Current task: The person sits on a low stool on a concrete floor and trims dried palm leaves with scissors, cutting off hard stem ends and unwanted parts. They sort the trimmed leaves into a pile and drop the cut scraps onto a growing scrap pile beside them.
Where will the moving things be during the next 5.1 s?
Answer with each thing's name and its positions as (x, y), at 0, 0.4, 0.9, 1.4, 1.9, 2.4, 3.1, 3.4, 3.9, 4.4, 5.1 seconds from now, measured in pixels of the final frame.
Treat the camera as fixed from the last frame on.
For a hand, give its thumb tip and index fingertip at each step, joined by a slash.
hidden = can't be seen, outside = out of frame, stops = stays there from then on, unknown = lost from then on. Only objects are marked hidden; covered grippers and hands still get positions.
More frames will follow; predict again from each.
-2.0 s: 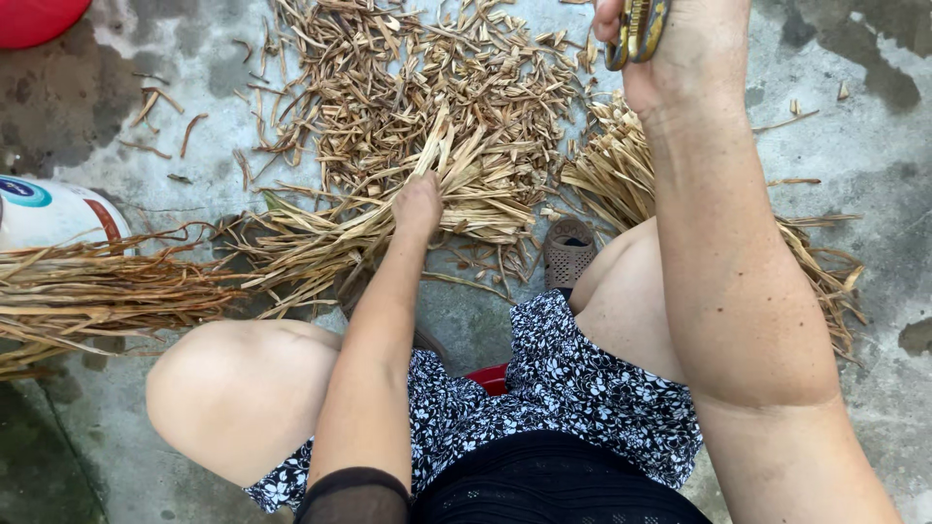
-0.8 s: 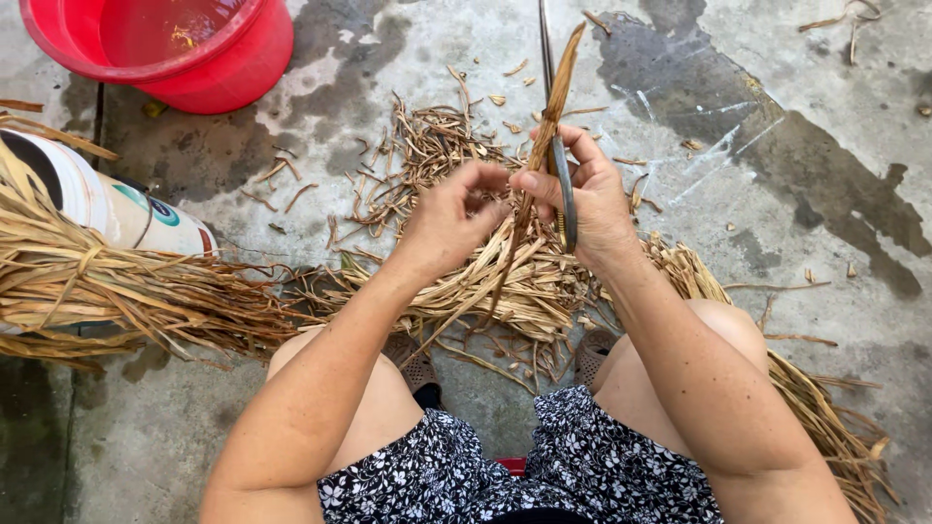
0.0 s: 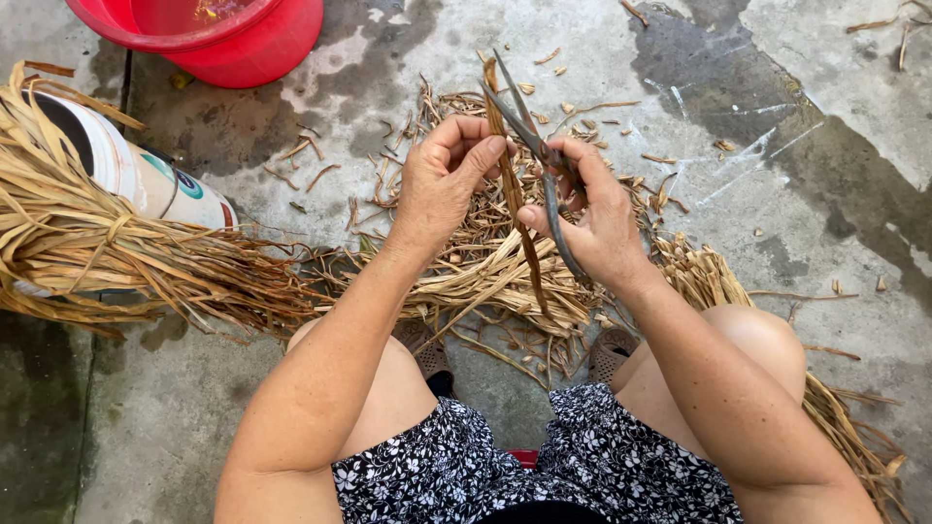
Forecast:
metal scissors: (545, 160) (540, 163) (621, 135) (656, 178) (664, 160) (727, 119) (629, 145) (583, 165) (577, 165) (647, 160) (641, 176)
small bunch of dried palm leaves: (510, 178) (519, 187) (490, 113) (488, 238) (521, 262) (542, 221) (533, 196) (525, 192) (521, 190) (481, 137) (487, 252)
left hand: (501, 142)/(502, 138) (511, 152)/(509, 152) (482, 131)/(479, 124) (490, 237)/(498, 236) (515, 265)/(512, 262) (560, 212)/(567, 206) (556, 151)/(555, 138) (542, 143)/(545, 132) (536, 141)/(541, 132) (487, 126)/(485, 110) (502, 256)/(497, 249)
right hand: (520, 212)/(551, 146) (513, 210)/(543, 153) (590, 131)/(595, 122) (622, 135)/(618, 144) (630, 138)/(639, 127) (678, 124)/(714, 86) (587, 173)/(621, 115) (547, 213)/(590, 150) (541, 201)/(583, 158) (605, 149)/(622, 138) (595, 171)/(622, 150)

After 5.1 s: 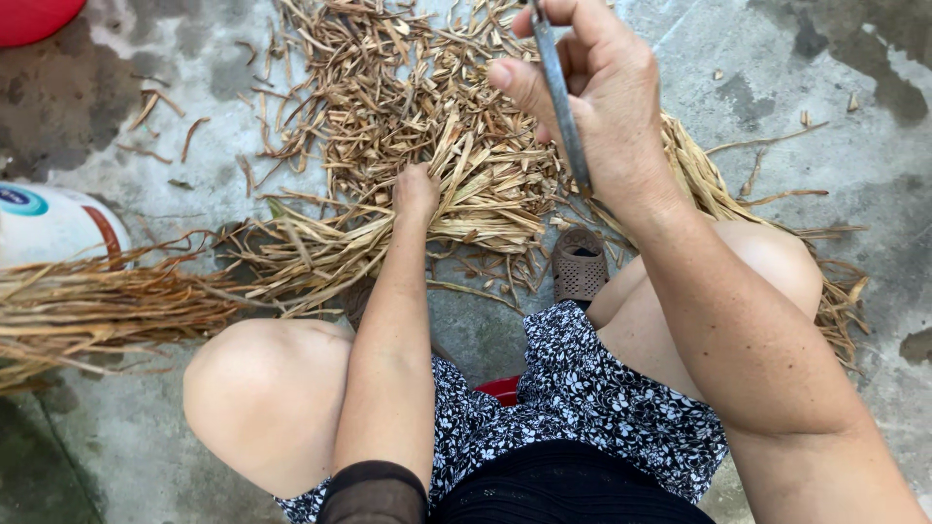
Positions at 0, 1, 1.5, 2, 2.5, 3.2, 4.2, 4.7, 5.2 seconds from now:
metal scissors: (550, 61) (521, 67) (544, 73) (548, 72) (524, 68) outside (474, 71) (473, 71) (605, 88)
small bunch of dried palm leaves: (422, 172) (381, 92) (371, 80) (406, 115) (431, 163) (443, 144) (413, 119) (407, 117) (181, 118)
left hand: (440, 172)/(433, 166) (410, 63)/(410, 51) (383, 52)/(394, 53) (416, 109)/(413, 116) (442, 159)/(431, 153) (480, 136)/(493, 123) (415, 62)/(419, 46) (411, 60)/(419, 49) (211, 63)/(175, 92)
right hand: (489, 70)/(520, 27) (499, 138)/(540, 64) (502, 106)/(532, 65) (501, 104)/(540, 51) (489, 120)/(529, 60) (525, 38)/outside (442, 150)/(489, 51) (437, 126)/(470, 69) (537, 57)/(561, 57)

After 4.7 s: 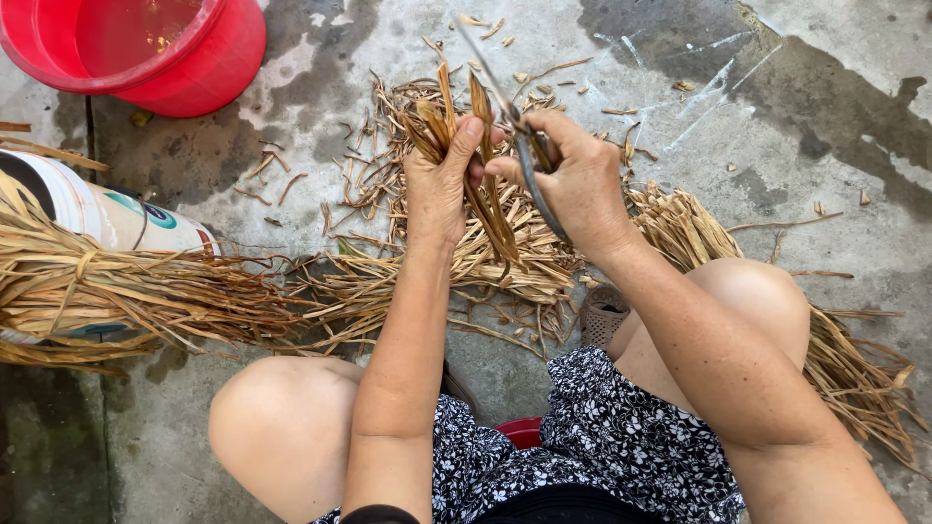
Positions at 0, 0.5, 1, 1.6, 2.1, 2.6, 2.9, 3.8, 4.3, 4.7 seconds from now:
metal scissors: (520, 131) (620, 143) (611, 135) (593, 126) (544, 123) (525, 135) (526, 140) (608, 151) (585, 136) (588, 130)
small bunch of dried palm leaves: (466, 167) (316, 140) (486, 219) (480, 201) (471, 174) (472, 173) (477, 171) (423, 196) (477, 246) (482, 204)
left hand: (474, 126)/(481, 121) (345, 107)/(316, 124) (500, 219)/(496, 215) (501, 188)/(501, 186) (472, 141)/(488, 135) (482, 137)/(489, 134) (489, 134)/(494, 132) (464, 157)/(449, 168) (502, 252)/(492, 240) (499, 200)/(496, 192)
right hand: (489, 168)/(518, 132) (568, 118)/(587, 122) (562, 133)/(589, 110) (551, 142)/(580, 110) (510, 167)/(549, 112) (493, 179)/(534, 128) (490, 180)/(531, 133) (558, 117)/(568, 121) (541, 142)/(562, 122) (547, 135)/(566, 117)

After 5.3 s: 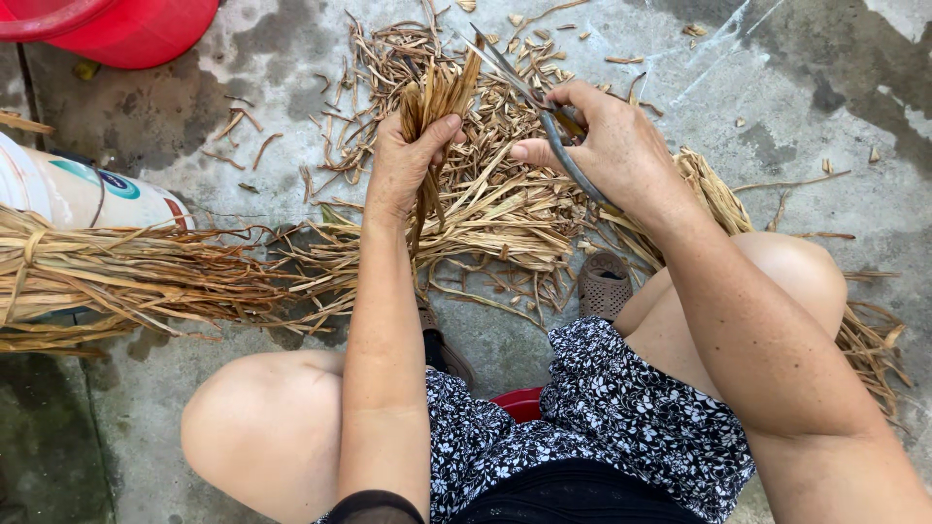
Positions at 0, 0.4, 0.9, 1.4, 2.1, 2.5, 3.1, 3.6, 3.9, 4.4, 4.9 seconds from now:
metal scissors: (543, 109) (546, 111) (575, 102) (569, 114) (556, 75) (505, 94) (510, 102) (544, 95) (564, 103) (610, 124) (626, 96)
small bunch of dried palm leaves: (433, 138) (438, 138) (448, 118) (482, 200) (448, 128) (443, 137) (447, 140) (363, 173) (252, 206) (356, 178) (474, 216)
left hand: (455, 118)/(455, 116) (462, 123)/(463, 123) (468, 113)/(459, 97) (497, 199)/(498, 191) (462, 85)/(457, 86) (458, 89)/(454, 89) (460, 91)/(457, 89) (369, 151)/(387, 140) (164, 142)/(220, 127) (394, 130)/(383, 129) (506, 206)/(503, 191)
right hand: (513, 157)/(556, 101) (510, 160)/(555, 109) (535, 129)/(573, 101) (530, 144)/(572, 102) (519, 138)/(565, 59) (471, 161)/(516, 79) (480, 142)/(517, 101) (505, 112)/(529, 81) (517, 106)/(541, 72) (555, 101)/(576, 98) (577, 96)/(604, 51)

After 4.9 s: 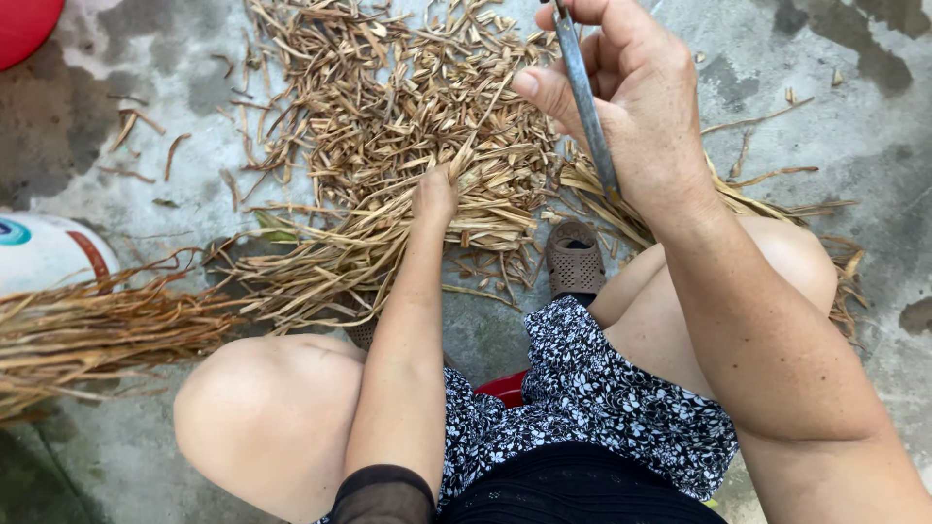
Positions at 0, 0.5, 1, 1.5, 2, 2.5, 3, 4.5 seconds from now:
metal scissors: (574, 70) (597, 37) outside (572, 16) (508, 47) (558, 7) (571, 11) (493, 55)
small bunch of dried palm leaves: (430, 192) (428, 136) (431, 174) (293, 168) (252, 171) (254, 173) (270, 181) (351, 145)
left hand: (462, 177)/(457, 161) (456, 111)/(452, 97) (470, 159)/(470, 137) (246, 105)/(245, 76) (135, 115)/(141, 80) (154, 107)/(160, 85) (272, 103)/(266, 93) (351, 90)/(352, 65)
right hand: (517, 77)/(542, 14) (552, 50)/outside (508, 20)/outside (521, 26)/outside (505, 103)/(498, 23) (526, 69)/(517, 10) (542, 63)/(527, 7) (452, 119)/(460, 45)

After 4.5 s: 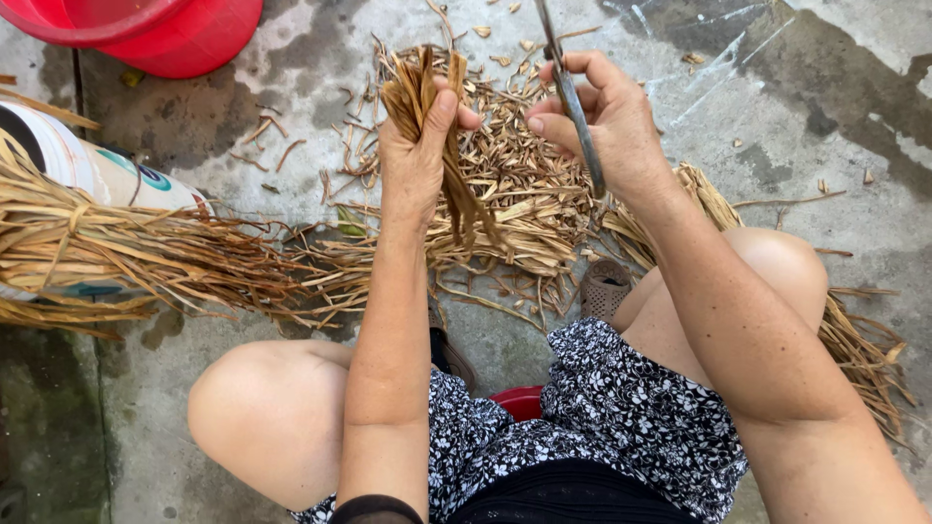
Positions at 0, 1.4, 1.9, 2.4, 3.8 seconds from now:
metal scissors: (565, 84) hidden hidden hidden (513, 226)
small bunch of dried palm leaves: (441, 143) (570, 108) (738, 222) outside (729, 304)
left hand: (453, 100)/(457, 85) (464, 168)/(454, 166) (446, 197)/(443, 167) (438, 209)/(438, 187) (508, 208)/(514, 216)

